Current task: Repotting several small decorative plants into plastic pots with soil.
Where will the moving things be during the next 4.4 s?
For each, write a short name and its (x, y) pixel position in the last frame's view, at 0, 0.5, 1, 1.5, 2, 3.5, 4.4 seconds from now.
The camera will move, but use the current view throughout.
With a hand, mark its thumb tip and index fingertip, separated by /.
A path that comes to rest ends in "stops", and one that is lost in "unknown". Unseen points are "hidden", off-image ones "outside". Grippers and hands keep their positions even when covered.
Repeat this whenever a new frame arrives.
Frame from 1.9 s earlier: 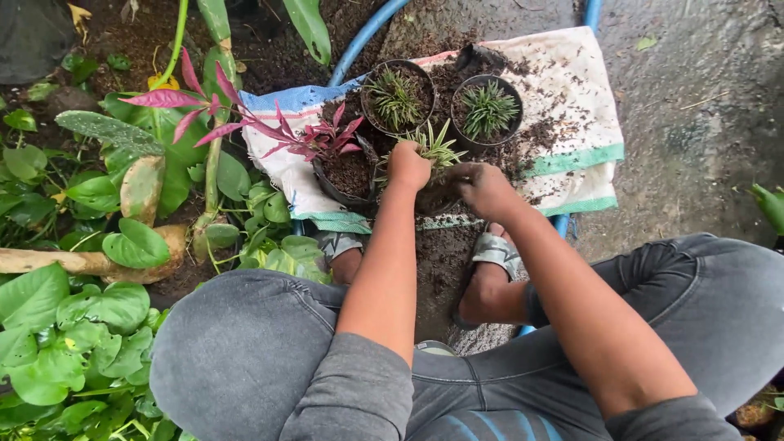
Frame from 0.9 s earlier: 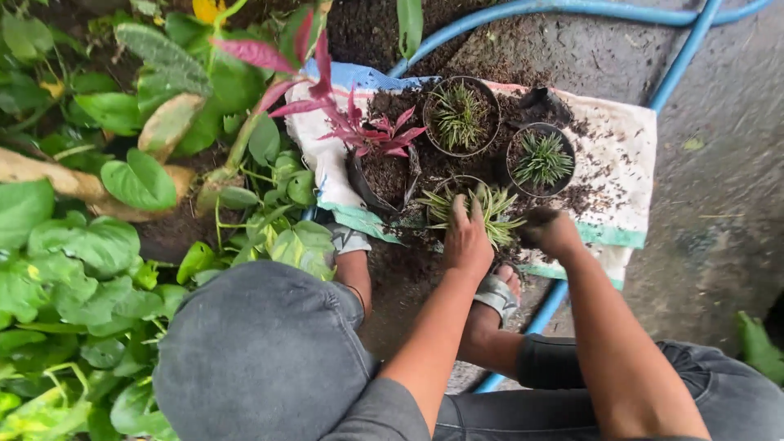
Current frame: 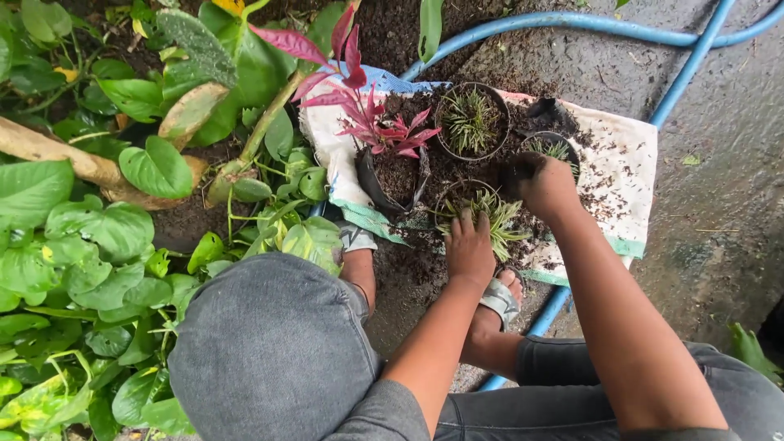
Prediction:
left hand: (480, 238)/(482, 215) (472, 242)/(474, 219) (472, 243)/(476, 221) (480, 238)/(488, 216) (469, 221)/(480, 210) (462, 203)/(469, 189) (464, 201)/(463, 185)
right hand: (520, 185)/(515, 166) (454, 172)/(490, 146) (471, 177)/(481, 176) (472, 187)/(470, 164) (531, 188)/(533, 175) (537, 220)/(533, 206) (484, 237)/(497, 216)

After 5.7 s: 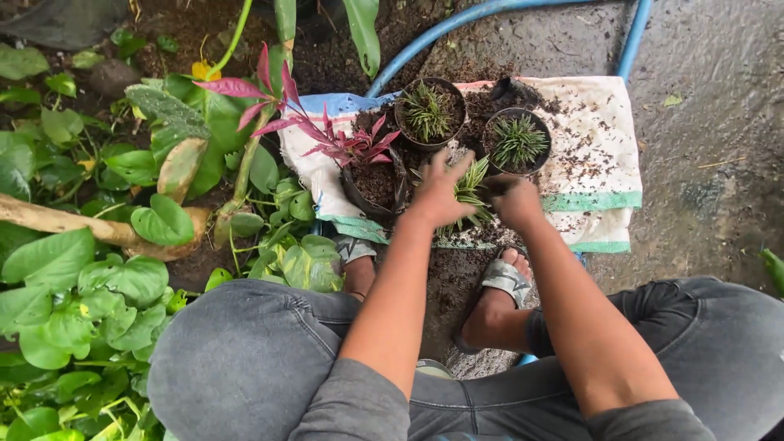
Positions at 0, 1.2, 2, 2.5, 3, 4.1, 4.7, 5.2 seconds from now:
left hand: (469, 208)/(471, 150) (438, 230)/(444, 220) (434, 226)/(442, 180) (433, 205)/(435, 190) (438, 195)/(429, 186) (430, 174)/(423, 151) (436, 218)/(464, 179) (442, 191)/(444, 173)
right hand: (485, 197)/(483, 184) (421, 169)/(456, 148) (457, 148)/(459, 141) (480, 175)/(476, 173) (494, 204)/(492, 189) (413, 277)/(414, 241) (433, 272)/(423, 262) (455, 245)/(449, 239)

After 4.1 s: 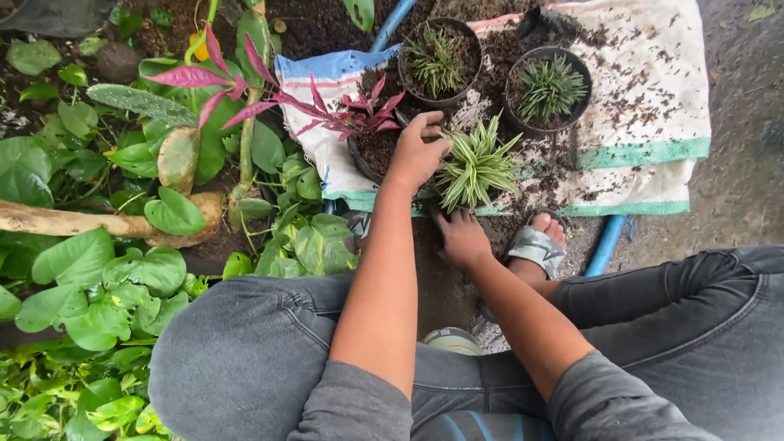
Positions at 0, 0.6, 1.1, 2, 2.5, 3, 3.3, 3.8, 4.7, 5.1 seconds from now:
dark green spiky plant: (550, 88) (550, 88) (550, 88) (550, 88) (550, 88) (536, 104) (559, 118) (548, 110) (544, 103) (514, 69)
round black plastic pot: (548, 92) (548, 92) (548, 92) (548, 92) (544, 98) (530, 109) (542, 120) (540, 119) (540, 133) (547, 124)
left hand: (447, 145)/(439, 118) (458, 192)/(489, 145) (467, 159)/(468, 137) (480, 124)/(481, 111) (495, 200)/(481, 128) (503, 164)/(466, 90) (533, 142)/(548, 106) (524, 120)/(536, 102) (537, 113)/(543, 102) (502, 79)/(505, 67)
right hand: (440, 253)/(439, 214) (462, 245)/(451, 235) (480, 222)/(473, 215) (549, 134)/(560, 134) (561, 128)/(563, 131) (556, 133)/(556, 132) (563, 145)/(563, 137) (551, 147)/(547, 126) (540, 154)/(553, 101) (524, 159)/(540, 117)

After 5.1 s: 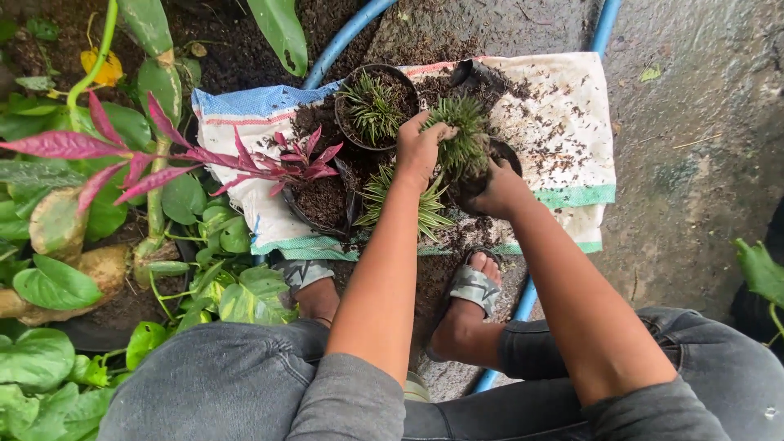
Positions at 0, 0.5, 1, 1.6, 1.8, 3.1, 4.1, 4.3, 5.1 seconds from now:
dark green spiky plant: (457, 132) (434, 108) (431, 82) (398, 59) (404, 67) (450, 85) (435, 79) (435, 78) (460, 104)
round black plastic pot: (486, 174) (486, 178) (485, 178) (484, 183) (484, 183) (484, 183) (499, 174) (487, 177) (475, 189)
left hand: (444, 134)/(447, 122) (418, 117)/(406, 108) (403, 95)/(387, 78) (373, 70)/(357, 58) (388, 78)/(377, 55) (419, 92)/(427, 85) (416, 96)/(410, 83) (417, 86)/(386, 84) (433, 122)/(409, 102)
right hand: (466, 204)/(479, 162) (455, 197)/(464, 168) (460, 185)/(465, 174) (490, 180)/(496, 151) (493, 139)/(511, 112) (554, 165)/(581, 143) (471, 171)/(493, 160) (482, 171)/(492, 157) (459, 186)/(466, 177)

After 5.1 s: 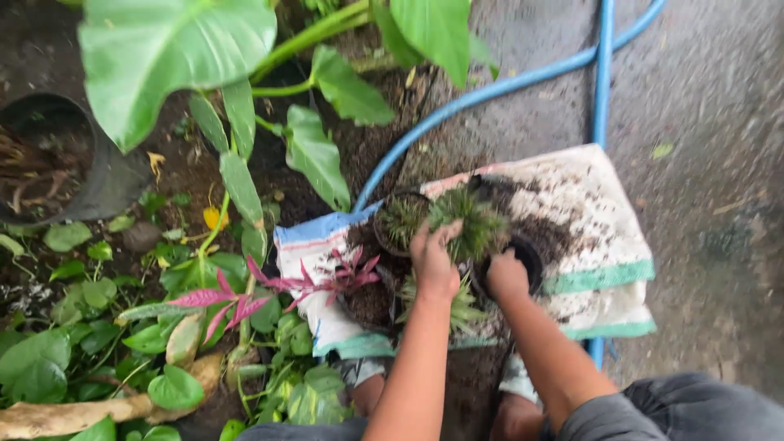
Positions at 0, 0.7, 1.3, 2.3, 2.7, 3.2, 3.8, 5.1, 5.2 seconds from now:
dark green spiky plant: (466, 224) (424, 246) (482, 246) (460, 239) (470, 242) (482, 258) (458, 245) (498, 277) (503, 283)
left hand: (452, 231)/(433, 214) (419, 239)/(396, 225) (463, 247)/(468, 236) (446, 242)/(417, 228) (457, 240)/(427, 227) (466, 262)/(461, 245) (441, 245)/(439, 251) (492, 271)/(490, 254) (492, 271)/(497, 278)
right hand: (495, 272)/(501, 262) (517, 259)/(534, 246) (489, 275)/(493, 263) (519, 258)/(518, 243) (516, 275)/(504, 258) (493, 292)/(493, 290) (530, 262)/(529, 250) (555, 278)/(555, 262) (559, 272)/(558, 256)

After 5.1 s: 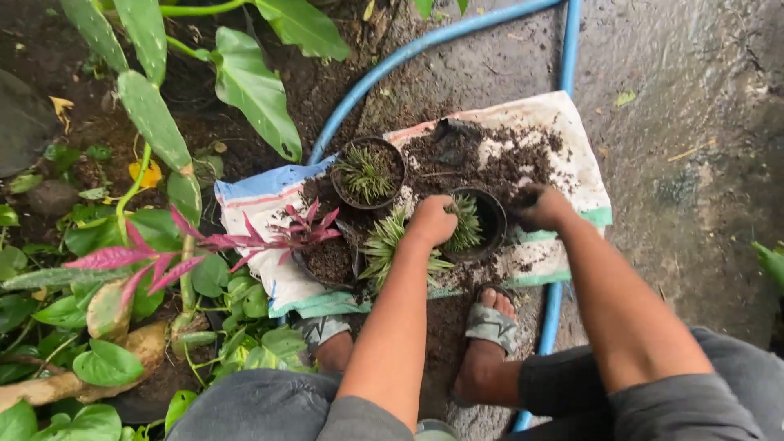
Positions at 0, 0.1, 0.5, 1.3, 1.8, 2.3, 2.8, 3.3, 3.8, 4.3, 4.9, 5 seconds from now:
dark green spiky plant: (458, 223) (463, 228) (475, 235) (482, 222) (488, 222) (479, 234) (469, 229) (475, 236) (469, 212) (487, 219) (459, 221) (450, 225)
crumpled black plastic nursery bag: (456, 138) (456, 138) (456, 138) (456, 138) (456, 138) (456, 138) (435, 127) (446, 130) stops
left hand: (451, 217)/(450, 200) (451, 217)/(458, 223) (470, 230)/(476, 241) (487, 248)/(491, 246) (483, 242)/(490, 240) (468, 262)/(478, 254) (466, 256)/(468, 255) (465, 259)/(472, 255) (450, 217)/(450, 209) (479, 209)/(471, 204) (486, 255)/(486, 248) (480, 260)/(479, 248)
right hand: (516, 220)/(516, 205) (519, 212)/(518, 197) (519, 194)/(512, 181) (516, 185)/(514, 173) (522, 167)/(520, 161) (529, 180)/(561, 132) (439, 184)/(457, 148) (467, 177)/(473, 169) (491, 197)/(488, 186) (529, 215)/(527, 208) (432, 187)/(431, 160) (422, 191)/(426, 157)

